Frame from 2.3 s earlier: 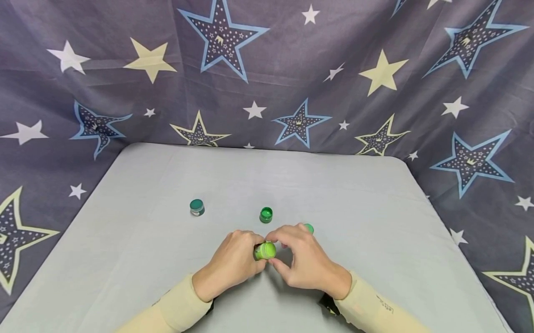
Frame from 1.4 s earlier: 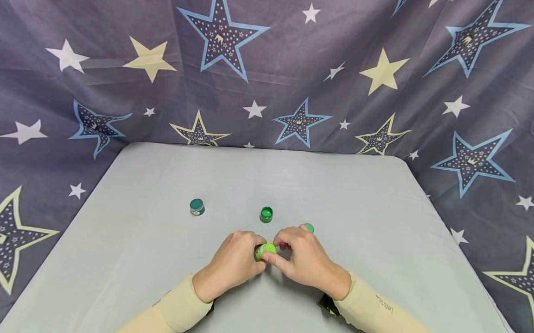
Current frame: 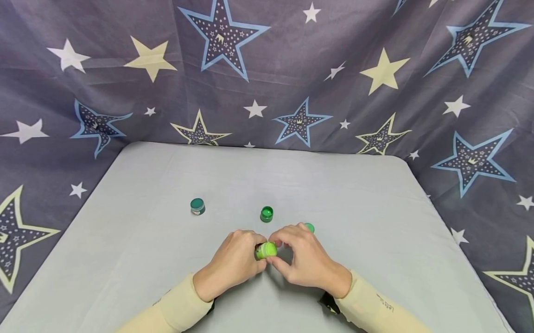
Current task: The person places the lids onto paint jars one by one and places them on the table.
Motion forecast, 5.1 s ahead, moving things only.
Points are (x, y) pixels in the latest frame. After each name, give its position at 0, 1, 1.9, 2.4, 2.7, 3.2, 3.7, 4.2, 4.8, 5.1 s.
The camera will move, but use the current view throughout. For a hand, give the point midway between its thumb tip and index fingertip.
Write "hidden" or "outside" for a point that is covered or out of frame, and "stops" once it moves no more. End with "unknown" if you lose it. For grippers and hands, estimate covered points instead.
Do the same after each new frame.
lime green paint jar: (260, 252) (259, 250) (260, 251) (260, 251) (260, 251) (260, 251) (257, 242) (246, 230) (231, 216) (226, 213)
lime green lid: (270, 249) (270, 248) (271, 248) (270, 247) (270, 247) (270, 247) (264, 239) (250, 227) (233, 212) (228, 208)
left hand: (260, 255) (258, 257) (258, 256) (259, 256) (260, 255) (260, 255) (256, 243) (243, 232) (228, 217) (221, 215)
right hand: (262, 252) (262, 250) (261, 252) (262, 251) (263, 251) (262, 250) (264, 240) (265, 239) (269, 237) (271, 236)

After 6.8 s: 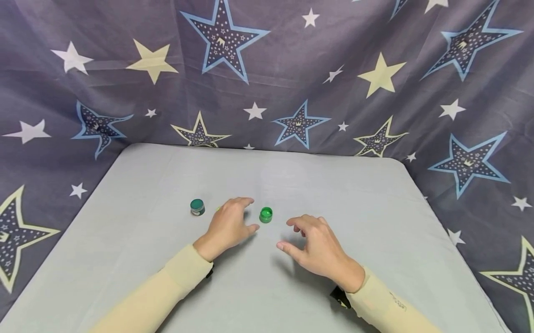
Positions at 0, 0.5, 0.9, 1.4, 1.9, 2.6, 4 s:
green paint jar: (266, 215) (266, 215) (266, 215) (267, 214) (266, 214) (264, 217) (258, 233)
left hand: (249, 213) (256, 213) (260, 213) (260, 218) (259, 218) (258, 222) (253, 237)
right hand: (276, 234) (279, 233) (279, 232) (278, 232) (279, 232) (283, 229) (296, 229)

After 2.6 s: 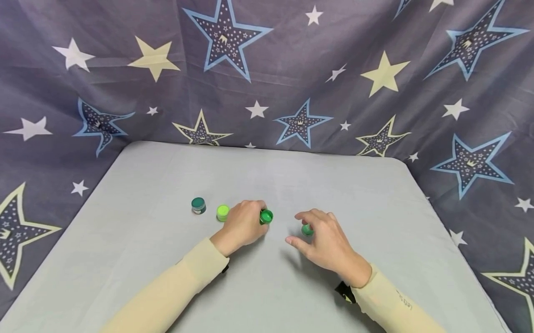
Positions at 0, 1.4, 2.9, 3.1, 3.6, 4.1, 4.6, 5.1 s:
green paint jar: (265, 216) (260, 232) (264, 238) (265, 238) stops
green lid: (307, 229) (308, 227) (292, 231) (290, 232) (283, 236) (278, 237) stops
left hand: (260, 221) (255, 236) (258, 243) (259, 244) (260, 244) (262, 245) stops
right hand: (284, 228) (297, 228) (282, 233) (279, 234) (273, 237) (268, 239) (265, 241) (264, 242)

